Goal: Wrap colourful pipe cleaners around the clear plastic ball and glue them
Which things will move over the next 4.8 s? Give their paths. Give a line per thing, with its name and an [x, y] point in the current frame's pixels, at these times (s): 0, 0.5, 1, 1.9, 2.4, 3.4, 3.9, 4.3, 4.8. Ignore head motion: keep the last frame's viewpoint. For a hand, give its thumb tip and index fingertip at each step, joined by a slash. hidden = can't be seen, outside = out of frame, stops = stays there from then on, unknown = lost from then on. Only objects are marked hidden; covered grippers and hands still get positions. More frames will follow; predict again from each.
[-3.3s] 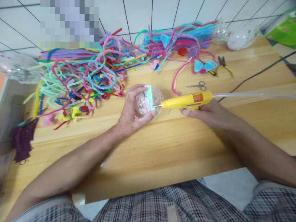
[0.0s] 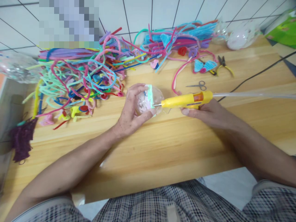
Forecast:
yellow hot glue gun: [190, 100] [191, 99] [190, 100] [191, 99] [203, 86] [266, 68] stops
right hand: [175, 113]/[184, 114] [176, 113]/[182, 113] [175, 114]/[181, 111] [176, 112]/[180, 110] [189, 97]/[192, 98] [242, 86]/[271, 90] [158, 113]/[159, 92] [147, 113]/[156, 90] [151, 113]/[155, 93]

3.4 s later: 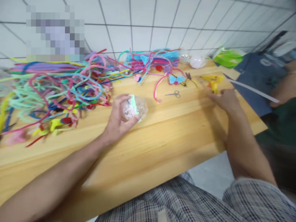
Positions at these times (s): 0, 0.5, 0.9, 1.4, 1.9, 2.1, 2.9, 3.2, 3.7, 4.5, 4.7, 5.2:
small metal scissors: [174, 94] [174, 94] [174, 94] [174, 94] [174, 95] [175, 96] [151, 112] stops
right hand: [203, 94]/[219, 96] [142, 118]/[142, 101] [132, 119]/[139, 99] [136, 119]/[138, 102] [172, 96]/[175, 96] [172, 96]/[176, 98] [145, 115]/[145, 116] [145, 114]/[146, 116] [145, 114]/[146, 116] [144, 114]/[147, 117] stops

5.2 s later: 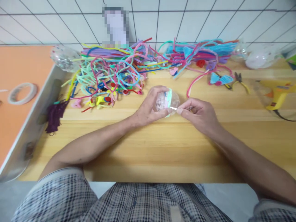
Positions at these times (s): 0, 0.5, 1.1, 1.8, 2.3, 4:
clear plastic ball wrapped with pipe cleaners: [167, 103] [168, 102] [170, 102] [174, 101] [173, 103] [175, 134]
small metal scissors: [184, 110] [216, 93] [221, 99] stops
light blue pipe cleaner: [129, 76] [129, 76] [129, 76] [130, 65] outside [216, 80]
left hand: [171, 113]/[169, 91] [171, 112]/[170, 92] [174, 112]/[173, 93] [180, 109]/[178, 94] [176, 113]/[177, 94] [181, 144]/[184, 125]
right hand: [177, 110]/[179, 114] [206, 93]/[212, 98] [171, 72]/[172, 75] [131, 63]/[128, 62] outside [226, 49]/[228, 57]

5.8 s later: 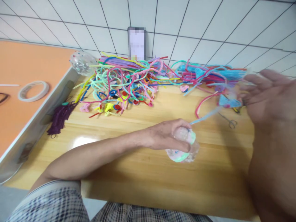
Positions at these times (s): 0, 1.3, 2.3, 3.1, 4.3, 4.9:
clear plastic ball wrapped with pipe cleaners: [183, 145] [186, 137] [177, 121] stops
light blue pipe cleaner: [221, 107] [192, 67] [199, 80] [195, 81] [189, 78] [188, 82]
left hand: [193, 152]/[191, 133] [195, 147]/[194, 126] [181, 131]/[179, 109] [180, 130]/[180, 109] [180, 131]/[181, 110] [182, 134]/[183, 111]
right hand: outside/[246, 76] [185, 112]/[191, 111] [185, 122]/[191, 122] [184, 122]/[189, 122] [181, 123]/[187, 122] [184, 124]/[191, 124]

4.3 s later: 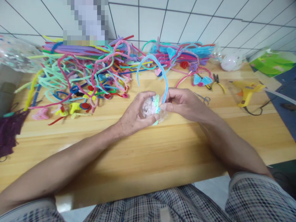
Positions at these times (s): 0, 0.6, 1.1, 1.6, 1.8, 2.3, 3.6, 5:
light blue pipe cleaner: [154, 58] [155, 63] [154, 63] [152, 64] [150, 65] [144, 72] [141, 71] [138, 73]
left hand: [158, 118]/[156, 96] [159, 121]/[157, 97] [160, 121]/[158, 99] [159, 113]/[157, 98] [162, 116]/[157, 99] [162, 112]/[151, 98] [155, 107]/[144, 94] [154, 109]/[144, 94]
right hand: [155, 109]/[162, 107] [159, 111]/[166, 108] [159, 111]/[168, 109] [157, 112]/[167, 109] [155, 114]/[166, 107] [152, 112]/[154, 92] [153, 113]/[153, 102] [154, 113]/[148, 103]

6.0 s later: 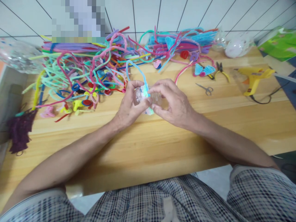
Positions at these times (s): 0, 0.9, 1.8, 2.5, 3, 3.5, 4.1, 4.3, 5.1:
light blue pipe cleaner: [136, 65] [137, 64] [137, 63] [135, 64] [135, 64] [135, 65] [135, 65] [138, 61] [147, 61]
left hand: [152, 100]/[143, 88] [150, 99]/[143, 88] [148, 100]/[144, 88] [150, 99]/[143, 88] [146, 96]/[143, 88] [150, 98]/[142, 85] [151, 100]/[143, 85] [153, 103]/[143, 85] [158, 114]/[154, 88]
right hand: [152, 105]/[146, 95] [154, 105]/[146, 94] [154, 105]/[146, 95] [154, 105]/[146, 94] [153, 106]/[145, 95] [151, 108]/[145, 93] [151, 107]/[145, 91] [151, 104]/[148, 89] [154, 97]/[151, 91]

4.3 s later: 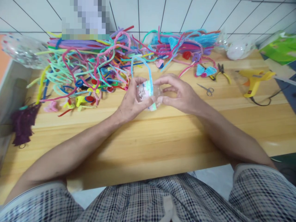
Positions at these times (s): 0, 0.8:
clear plastic ball wrapped with pipe cleaners: [148, 95] [155, 100]
light blue pipe cleaner: [142, 59] [151, 59]
left hand: [156, 100]/[146, 83] [160, 111]/[157, 86]
right hand: [154, 102]/[151, 87] [157, 94]/[154, 89]

